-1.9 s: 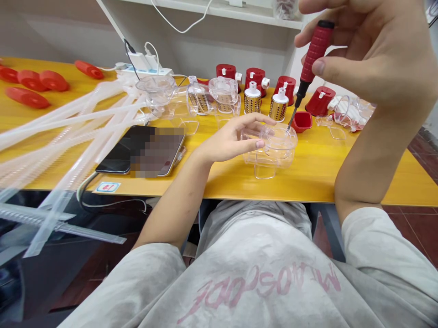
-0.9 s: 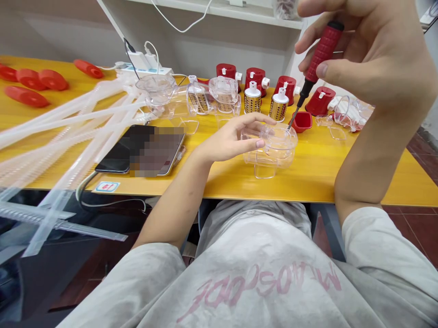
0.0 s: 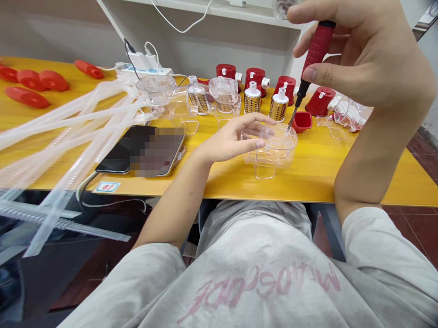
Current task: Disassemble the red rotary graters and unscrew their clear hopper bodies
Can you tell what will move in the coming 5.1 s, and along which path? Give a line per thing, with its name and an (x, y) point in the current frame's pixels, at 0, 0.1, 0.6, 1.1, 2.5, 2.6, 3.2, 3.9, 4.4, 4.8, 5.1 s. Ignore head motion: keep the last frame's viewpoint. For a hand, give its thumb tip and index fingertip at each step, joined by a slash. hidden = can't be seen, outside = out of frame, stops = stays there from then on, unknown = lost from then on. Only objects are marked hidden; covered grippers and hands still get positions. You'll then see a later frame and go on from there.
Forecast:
right hand: (303, 88)/(287, 17) (307, 87)/(293, 2) (310, 82)/(292, 10) (302, 92)/(290, 12) (309, 83)/outside (309, 83)/outside (309, 79)/outside (304, 83)/(299, 1) (299, 74)/(300, 19) (298, 79)/(309, 38) (300, 80)/(298, 27)

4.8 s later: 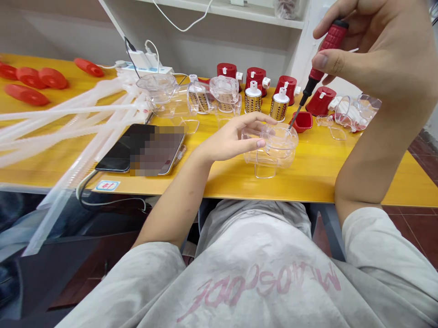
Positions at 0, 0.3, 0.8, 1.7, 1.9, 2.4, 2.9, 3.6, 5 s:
red and black screwdriver: (319, 67) (316, 66) (313, 63) (313, 61) (313, 61) (314, 60) (313, 60) stops
right hand: (300, 78)/(312, 38) (301, 79)/(300, 26) (301, 69)/(303, 2) (309, 78)/outside (310, 79)/outside (311, 71)/outside (305, 75)/(298, 21) (303, 80)/(304, 15) (295, 68)/(295, 14)

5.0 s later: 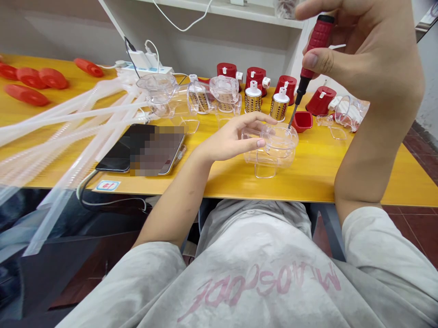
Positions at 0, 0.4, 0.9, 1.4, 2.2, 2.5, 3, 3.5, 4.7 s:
red and black screwdriver: (310, 62) (311, 62) (311, 61) (312, 60) (321, 54) (319, 66) (318, 76) (310, 84) (336, 61)
right hand: (295, 68)/(294, 14) (298, 69)/(294, 26) (304, 65)/outside (309, 65)/outside (320, 54)/outside unknown

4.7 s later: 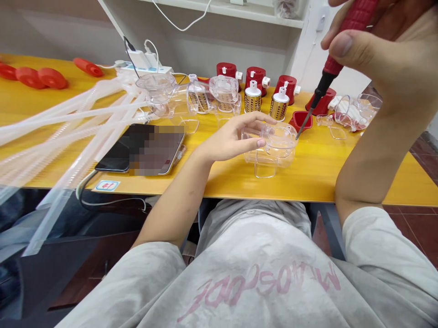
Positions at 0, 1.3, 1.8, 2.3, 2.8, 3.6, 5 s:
red and black screwdriver: (337, 59) (302, 65) (299, 62) (300, 63) (302, 63) (309, 67) (304, 64)
clear plastic grater hopper body: (270, 147) (268, 128) stops
left hand: (270, 146)/(276, 127) (267, 118)/(266, 115) (269, 129)/(266, 112) (268, 128)/(266, 113) (266, 128)/(267, 112) stops
right hand: (332, 47)/outside (289, 67)/(279, 19) (279, 67)/(282, 29) (283, 54)/(282, 24) (294, 53)/(281, 25) (305, 58)/(300, 14) (300, 62)/(303, 3)

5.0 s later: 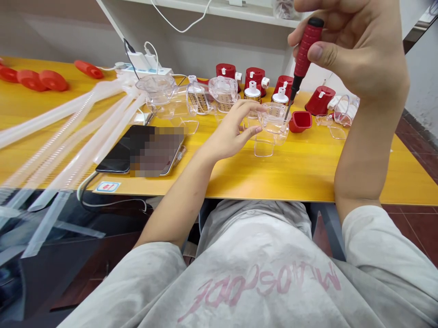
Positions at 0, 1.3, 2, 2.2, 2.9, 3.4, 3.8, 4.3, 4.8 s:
right hand: (297, 62)/(300, 4) (292, 60)/(297, 22) (291, 55)/(296, 18) (295, 57)/(297, 7) (291, 57)/(289, 18) (292, 58)/(291, 18) (297, 48)/(292, 14) (297, 51)/(292, 13) (293, 53)/(290, 16)

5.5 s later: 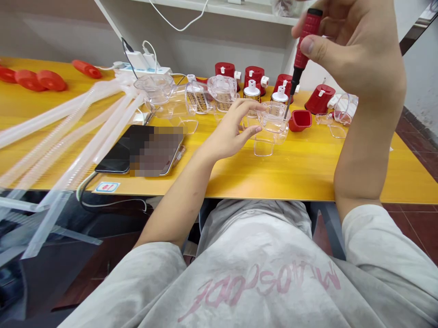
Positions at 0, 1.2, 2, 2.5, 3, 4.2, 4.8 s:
right hand: (299, 51)/(294, 0) (291, 54)/(289, 14) (300, 55)/outside (316, 54)/outside (313, 55)/outside (305, 58)/outside (295, 56)/(295, 10)

